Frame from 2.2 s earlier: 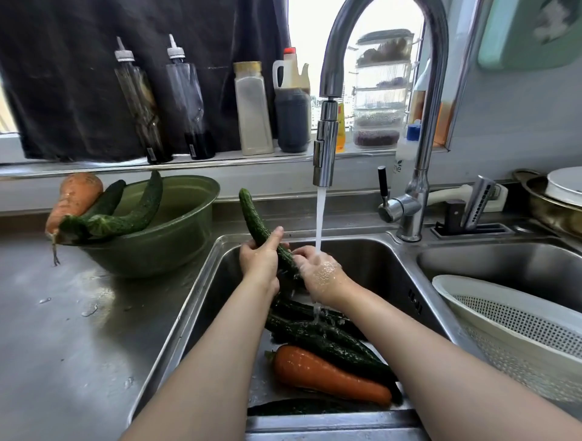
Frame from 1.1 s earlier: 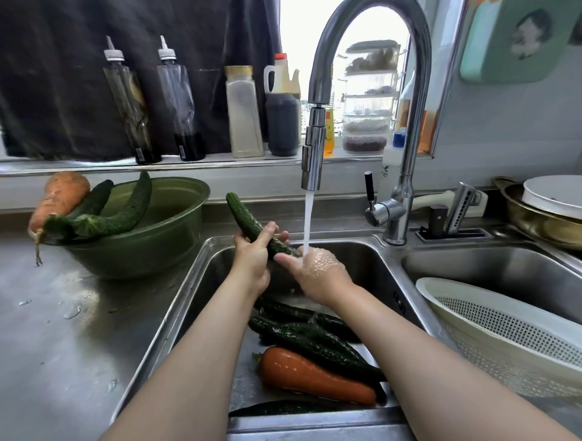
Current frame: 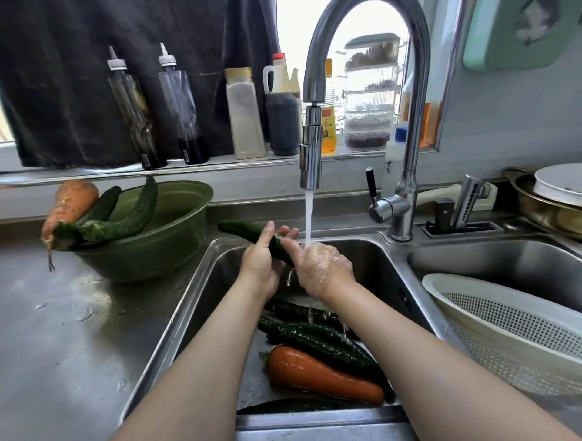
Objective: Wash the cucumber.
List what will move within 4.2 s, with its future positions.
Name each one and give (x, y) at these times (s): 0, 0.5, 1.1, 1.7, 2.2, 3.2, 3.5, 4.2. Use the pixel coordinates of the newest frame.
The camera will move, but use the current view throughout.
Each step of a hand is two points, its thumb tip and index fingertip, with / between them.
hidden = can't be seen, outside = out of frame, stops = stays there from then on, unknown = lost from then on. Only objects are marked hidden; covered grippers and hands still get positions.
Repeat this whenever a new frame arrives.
dark green cucumber: (286, 252) (314, 267) (312, 283) (320, 289) (324, 298) (309, 317) stops
long tapered cucumber: (98, 210) (98, 210) (98, 210) (98, 210) (98, 210) (98, 210) (98, 210) (83, 226)
left hand: (275, 225)/(284, 231) (306, 230)/(307, 238) (288, 209)/(304, 238) (298, 198)/(309, 235) (308, 213)/(319, 234) (296, 281)/(290, 283) (277, 239)/(273, 246) (101, 214)/(106, 217)
right hand: (289, 251)/(291, 243) (313, 240)/(308, 255) (299, 245)/(292, 289) (301, 286)/(318, 306) (313, 299)/(321, 317) (302, 321)/(320, 309) (268, 268)/(275, 279) (138, 212)/(106, 203)

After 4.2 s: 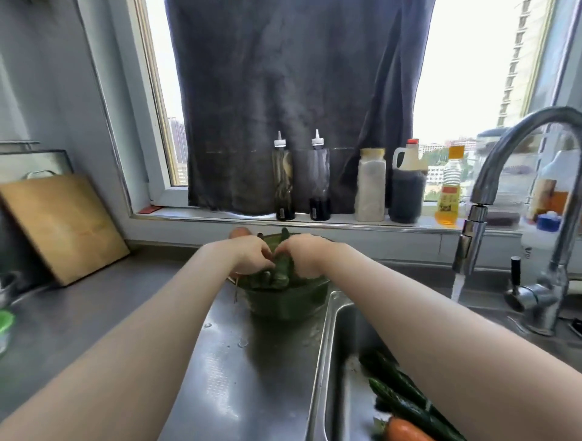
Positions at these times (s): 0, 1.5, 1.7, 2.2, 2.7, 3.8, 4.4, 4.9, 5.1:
curved green cucumber: (283, 264) (437, 366) (443, 373) (453, 380) (450, 386) (450, 406) (448, 404) (450, 409) (452, 411)
long tapered cucumber: (260, 271) (250, 350) stops
left hand: (276, 264)/(273, 265) (433, 308)/(402, 281) (431, 317)/(407, 292) (443, 324)/(429, 322) (435, 326)/(426, 318) (444, 317)/(458, 320) (433, 317)/(455, 316) (438, 324)/(461, 340) (428, 310)/(452, 336)
right hand: (302, 267)/(275, 255) (406, 322)/(404, 316) (415, 327)/(414, 332) (433, 325)/(430, 357) (432, 326)/(430, 368) (426, 344)/(421, 356) (427, 365)/(425, 364) (428, 371)/(429, 359) (431, 379)/(427, 365)

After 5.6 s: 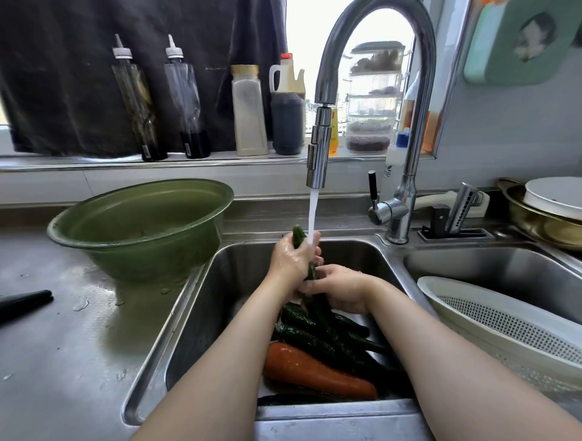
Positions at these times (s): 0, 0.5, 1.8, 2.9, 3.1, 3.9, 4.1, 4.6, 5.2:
curved green cucumber: (324, 314) (332, 294) (310, 284) (304, 262) (307, 273) (302, 272) (304, 262) (297, 255) (287, 245)
left hand: (315, 233)/(315, 242) (315, 240)/(322, 238) (242, 225)/(256, 238) (299, 229)/(293, 235) (302, 227)/(294, 235) (295, 219)/(295, 237) (282, 231)/(286, 236) (268, 214)/(292, 229) (282, 222)/(298, 229)
right hand: (295, 291)/(291, 290) (315, 238)/(303, 282) (289, 259)/(296, 288) (315, 246)/(303, 288) (312, 261)/(304, 294) (307, 265)/(301, 297) (310, 243)/(313, 280) (290, 251)/(288, 256) (281, 256)/(287, 221)

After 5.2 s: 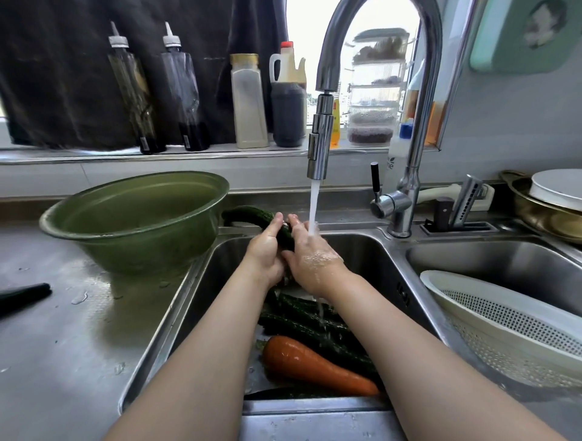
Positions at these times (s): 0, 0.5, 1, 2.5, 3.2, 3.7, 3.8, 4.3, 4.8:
curved green cucumber: (287, 239) (320, 277) (325, 337) stops
long tapered cucumber: (9, 299) (9, 299) (9, 299) outside (107, 330) (294, 304) (303, 295) (303, 265) (283, 259)
left hand: (283, 215)/(299, 223) (299, 235)/(303, 238) (307, 303)/(295, 321) outside (212, 284)/(222, 275) (291, 244)/(295, 252) (295, 245)/(303, 257) (280, 220)/(292, 233) (260, 216)/(269, 225)
right hand: (281, 250)/(287, 214) (319, 317)/(328, 310) (316, 310)/(331, 311) (7, 309)/(18, 273) (237, 273)/(234, 264) (306, 262)/(298, 268) (304, 260)/(298, 271) (310, 273)/(307, 286) (278, 269)/(291, 284)

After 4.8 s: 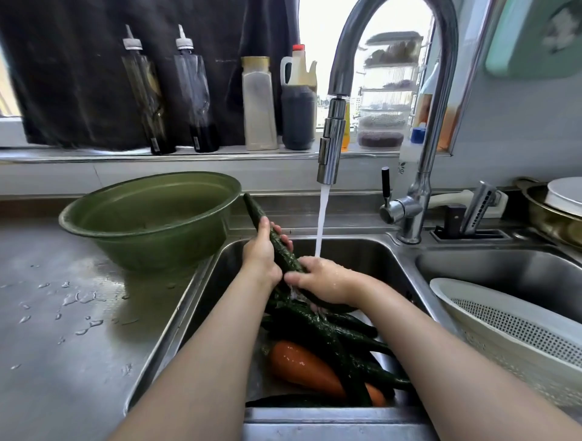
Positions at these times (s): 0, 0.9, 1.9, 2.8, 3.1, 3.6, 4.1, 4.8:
long tapered cucumber: (291, 265) (299, 250) (305, 266) (321, 286) (329, 274) (311, 260) (300, 251) (303, 251)
left hand: (268, 219)/(276, 229) (286, 226)/(307, 231) (276, 219)/(285, 230) (319, 222)/(323, 242) (344, 246)/(341, 243) (294, 222)/(301, 231) (284, 219)/(293, 227) (297, 227)/(301, 237)
right hand: (285, 273)/(298, 288) (307, 250)/(302, 248) (309, 278)/(314, 294) (330, 276)/(308, 267) (332, 256)/(313, 237) (311, 236)/(301, 278) (317, 238)/(311, 278) (335, 257)/(337, 275)

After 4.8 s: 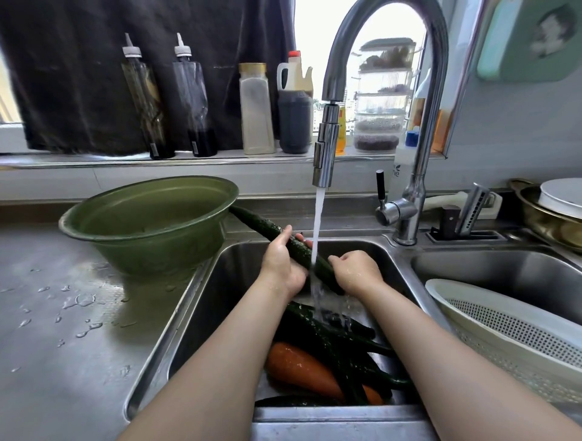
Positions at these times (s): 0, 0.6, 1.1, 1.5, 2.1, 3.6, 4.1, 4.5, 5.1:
long tapered cucumber: (300, 253) (311, 281) (306, 278) (332, 273) (350, 278) (288, 270) (311, 266) (338, 294) (339, 301)
left hand: (294, 229)/(298, 239) (292, 229)/(312, 254) (290, 224)/(314, 242) (321, 243)/(319, 235) (323, 216)/(328, 235) (244, 227)/(261, 249) (280, 230)/(279, 230) (325, 215)/(333, 242) (316, 221)/(322, 237)
right hand: (332, 258)/(334, 276) (327, 259)/(314, 263) (334, 250)/(320, 235) (321, 232)/(303, 252) (339, 248)/(339, 275) (286, 254)/(281, 242) (293, 257)/(305, 265) (315, 307)/(322, 304) (326, 314)/(327, 309)

